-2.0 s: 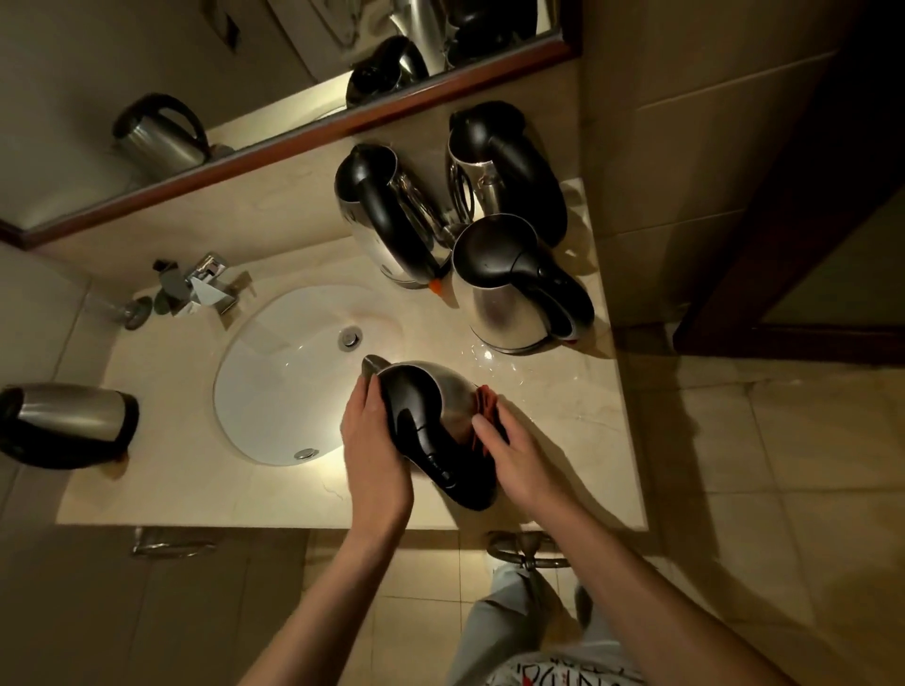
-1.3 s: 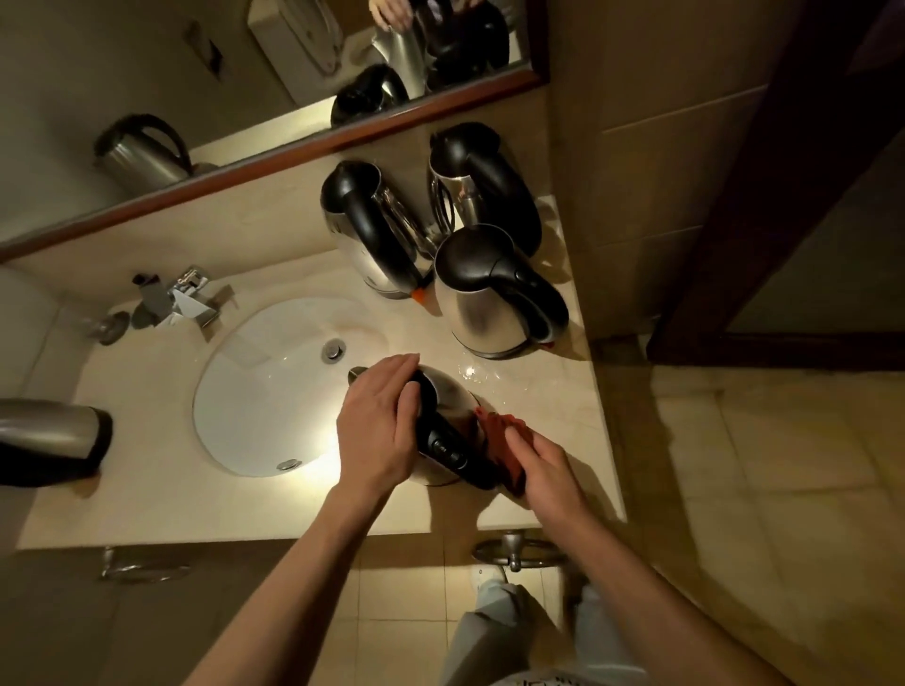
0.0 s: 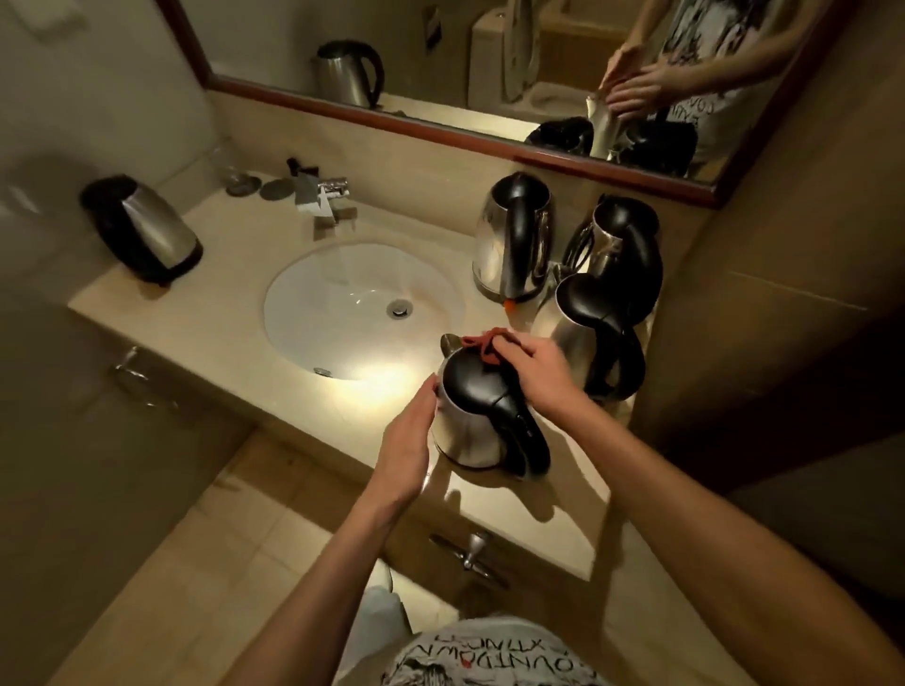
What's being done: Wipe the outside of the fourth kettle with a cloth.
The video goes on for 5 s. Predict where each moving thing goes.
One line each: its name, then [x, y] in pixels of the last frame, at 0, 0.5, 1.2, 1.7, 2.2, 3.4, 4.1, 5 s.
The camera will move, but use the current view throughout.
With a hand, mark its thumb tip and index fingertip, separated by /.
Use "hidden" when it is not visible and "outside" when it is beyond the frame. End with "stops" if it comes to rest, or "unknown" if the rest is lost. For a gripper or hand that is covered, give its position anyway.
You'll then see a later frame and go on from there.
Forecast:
steel kettle with black lid and handle: [481, 406] [488, 443] [492, 407] [481, 401] [482, 395] [473, 401] [476, 404] [488, 377]
red cloth: [485, 344] [476, 386] [470, 409] [469, 439] [458, 407] [431, 370] [401, 441] [404, 444]
left hand: [436, 385]/[454, 364] [460, 375]/[449, 344] [486, 436]/[472, 373] [504, 450]/[445, 400] [494, 426]/[430, 354] [443, 348]/[453, 349] [394, 394]/[383, 373] [457, 331]/[459, 314]
right hand: [493, 341]/[473, 347] [513, 314]/[468, 346] [522, 362]/[495, 348] [524, 364]/[496, 347] [514, 362]/[492, 345] [517, 362]/[494, 343] [540, 363]/[519, 343] [513, 324]/[517, 324]

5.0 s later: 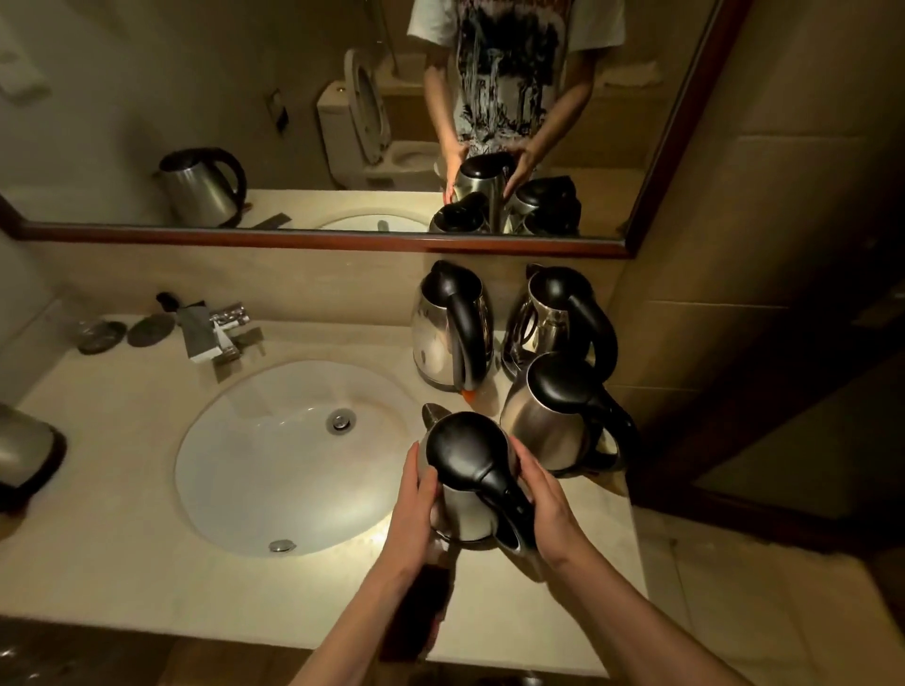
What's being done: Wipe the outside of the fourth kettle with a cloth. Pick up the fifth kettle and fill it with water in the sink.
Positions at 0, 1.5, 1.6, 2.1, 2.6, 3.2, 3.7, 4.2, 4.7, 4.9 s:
steel kettle with black lid and handle: [471, 477] [465, 436] [460, 434] [476, 446] stops
steel kettle with black lid and handle: [25, 453] [25, 453] [25, 453] [25, 453] [25, 453] outside outside [177, 437] [285, 449] [273, 442]
left hand: [445, 467]/[437, 441] [412, 404]/[402, 389] [409, 408]/[390, 379] [218, 444]/[174, 369] outside outside outside [80, 399]/[72, 373] [224, 401]/[228, 372] [201, 386]/[218, 358]
right hand: [513, 450]/[501, 431] [487, 417]/[495, 402] [458, 422]/[488, 389] [253, 445]/[334, 332] outside outside outside [103, 426]/[87, 472] [255, 418]/[262, 468] [259, 409]/[264, 454]

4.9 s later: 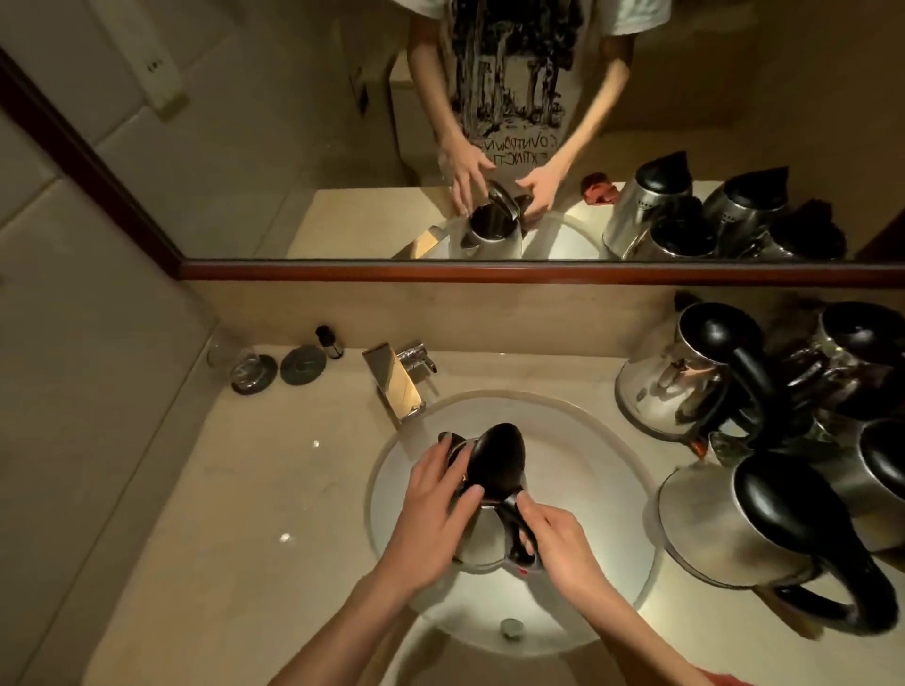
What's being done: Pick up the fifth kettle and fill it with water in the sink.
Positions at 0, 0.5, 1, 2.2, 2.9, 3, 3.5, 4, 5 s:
steel kettle with black lid and handle: [484, 506] [448, 473] stops
left hand: [478, 484]/[471, 437] [434, 371]/[429, 347] [446, 352]/[433, 338] [447, 352]/[437, 345] [446, 352]/[433, 337] [446, 352]/[433, 336] [448, 353]/[434, 336] [447, 353]/[433, 337] [447, 352]/[432, 352]
right hand: [515, 494]/[520, 545] [454, 472]/[481, 484] [448, 453]/[487, 470] stops

